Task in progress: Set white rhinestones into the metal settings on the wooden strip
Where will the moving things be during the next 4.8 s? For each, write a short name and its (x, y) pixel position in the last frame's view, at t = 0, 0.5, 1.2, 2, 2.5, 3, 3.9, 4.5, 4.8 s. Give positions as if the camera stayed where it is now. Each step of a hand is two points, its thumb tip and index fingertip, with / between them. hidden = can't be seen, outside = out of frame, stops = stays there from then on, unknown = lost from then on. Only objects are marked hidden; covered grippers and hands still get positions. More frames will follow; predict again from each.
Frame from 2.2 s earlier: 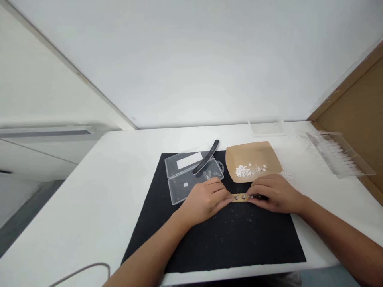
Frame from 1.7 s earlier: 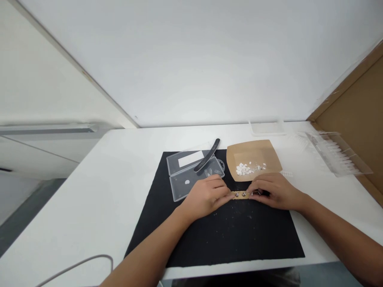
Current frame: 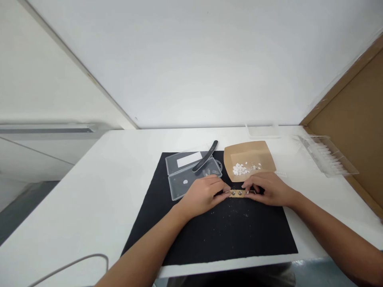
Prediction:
left hand: (229, 193)/(228, 192) (228, 192)/(232, 188) (229, 193)/(228, 192) (230, 192)/(223, 198) (229, 193)/(226, 194) (229, 193)/(225, 195) (229, 193)/(228, 196) (230, 193)/(231, 193) (231, 192)/(229, 192)
right hand: (247, 196)/(244, 188) (247, 195)/(245, 189) (247, 195)/(246, 191) (247, 196)/(246, 192) (247, 195)/(246, 192) (247, 195)/(246, 192) (247, 196)/(246, 192) (249, 197)/(245, 185) (242, 201)/(237, 191)

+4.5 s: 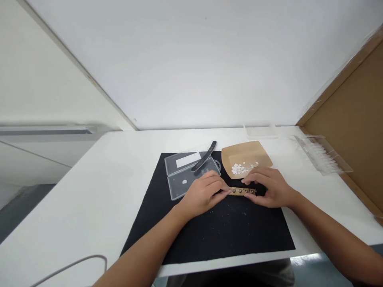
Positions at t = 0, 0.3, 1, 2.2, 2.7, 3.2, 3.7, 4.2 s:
right hand: (247, 196)/(243, 183) (240, 199)/(235, 190) (243, 193)/(236, 182) (245, 192)/(237, 176) (245, 191)/(238, 182) (246, 191)/(238, 183) (246, 192)/(238, 184) (246, 193)/(237, 187)

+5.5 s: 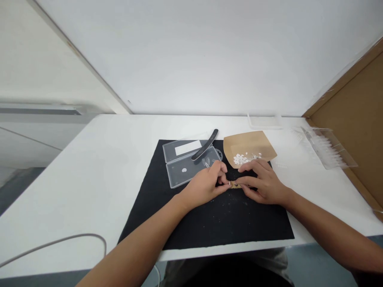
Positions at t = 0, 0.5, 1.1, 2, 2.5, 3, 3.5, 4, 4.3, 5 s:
left hand: (230, 185)/(226, 175) (229, 185)/(226, 175) (230, 186)/(225, 176) (231, 185)/(228, 184) (231, 185)/(229, 184) (229, 182)/(226, 181) (204, 156)/(213, 140) (203, 152)/(204, 144) (199, 157)/(204, 156) (204, 167)/(207, 160)
right hand: (244, 184)/(237, 183) (240, 186)/(230, 183) (241, 185)/(231, 183) (238, 185)/(238, 181) (238, 186)/(237, 183) (256, 168)/(253, 163) (276, 148)/(267, 144) (276, 148)/(270, 143) (273, 150)/(268, 147) (271, 150)/(267, 145)

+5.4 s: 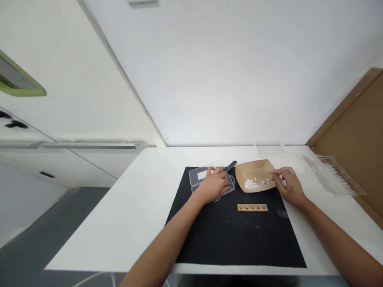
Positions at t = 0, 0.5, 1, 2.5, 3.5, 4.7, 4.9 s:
black curved nail file: (226, 169) (226, 169) (226, 169) (225, 172) (246, 177) (246, 179) (245, 180)
small clear nail tip: hidden (233, 175) (239, 182) (255, 176) (260, 173) (258, 174) (257, 174)
left hand: (230, 186)/(230, 186) (230, 178)/(232, 178) (239, 181)/(239, 179) (220, 177)/(218, 175) (239, 182)/(240, 186) (241, 183)/(243, 181) (242, 184)/(246, 181)
right hand: (275, 177)/(271, 173) (274, 181)/(270, 179) (242, 195)/(240, 184) (256, 176)/(255, 178) (261, 174)/(260, 174) (260, 174)/(260, 178) (259, 175)/(259, 178)

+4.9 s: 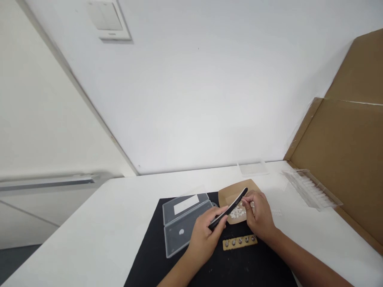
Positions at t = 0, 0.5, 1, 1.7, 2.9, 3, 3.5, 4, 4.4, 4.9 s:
small clear nail tip: (242, 199) (240, 199) (233, 206) (235, 199) (232, 204) (236, 196) (243, 195) stops
right hand: (244, 200)/(245, 203) (243, 201)/(243, 205) (237, 202)/(238, 208) (236, 200)/(237, 206) (236, 200)/(239, 207) (238, 197)/(241, 204) (243, 197)/(245, 199) stops

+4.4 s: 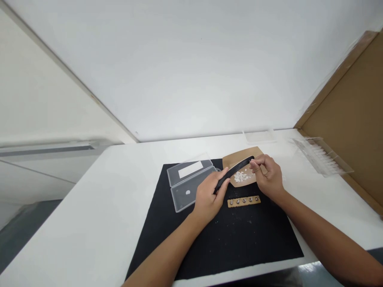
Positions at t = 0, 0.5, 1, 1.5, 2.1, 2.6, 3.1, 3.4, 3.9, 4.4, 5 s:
black curved nail file: (232, 171) (234, 175) (232, 175) (233, 175) (234, 174) (232, 175) (231, 174) (231, 174) (230, 174) (206, 163) (201, 169)
small clear nail tip: (251, 162) (250, 162) (249, 164) (249, 164) (248, 163) (241, 168) (240, 167) (239, 168) (237, 168) (241, 172) (234, 183)
left hand: (227, 180)/(230, 169) (231, 183)/(237, 176) (229, 181)/(231, 177) (229, 181)/(230, 177) (231, 181)/(236, 175) (231, 181)/(237, 176) (230, 181)/(236, 173) (230, 181)/(236, 172) (228, 180)/(233, 170) (206, 169)/(208, 160) (232, 184)/(236, 182)
right hand: (252, 162)/(253, 167) (251, 162)/(252, 167) (251, 165)/(252, 167) (251, 164)/(252, 167) (251, 163)/(252, 168) (245, 166)/(247, 172) (242, 166)/(245, 173) (244, 164)/(246, 171) (241, 165)/(244, 172) (244, 173)/(251, 179) (239, 188)/(241, 194)

